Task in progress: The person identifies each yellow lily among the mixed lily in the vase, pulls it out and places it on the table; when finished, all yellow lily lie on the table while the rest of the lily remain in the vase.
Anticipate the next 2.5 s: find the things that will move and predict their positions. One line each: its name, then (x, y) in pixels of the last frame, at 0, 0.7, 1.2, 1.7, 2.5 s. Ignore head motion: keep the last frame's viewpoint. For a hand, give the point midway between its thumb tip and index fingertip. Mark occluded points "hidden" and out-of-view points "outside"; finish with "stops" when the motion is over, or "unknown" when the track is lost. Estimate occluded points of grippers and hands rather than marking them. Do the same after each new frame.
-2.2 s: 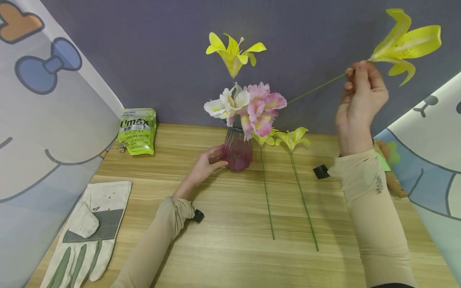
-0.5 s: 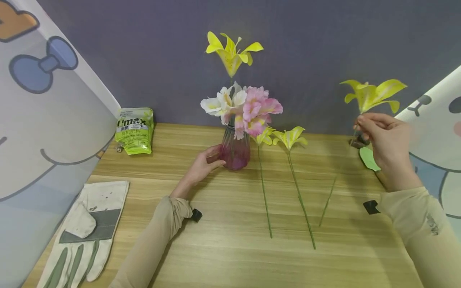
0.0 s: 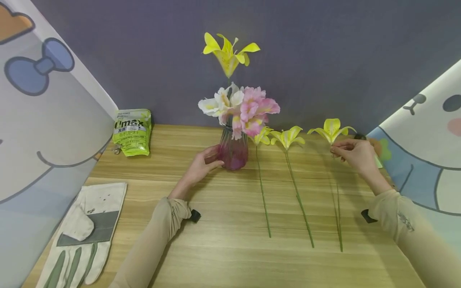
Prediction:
yellow artificial lily: (331, 135) (320, 143) (321, 142) (320, 143) hidden
right hand: (337, 147) (326, 155) (328, 152) (325, 123) (256, 66)

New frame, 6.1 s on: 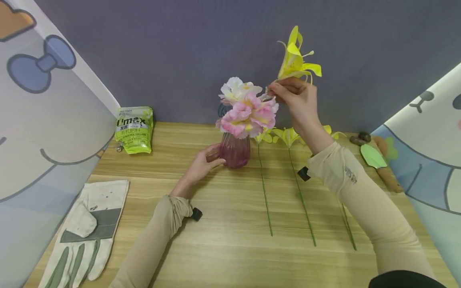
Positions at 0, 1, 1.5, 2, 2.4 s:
yellow artificial lily: (290, 67) (324, 59) (340, 58) (356, 58) (379, 56)
right hand: (273, 80) (303, 68) (318, 66) (333, 63) (356, 61)

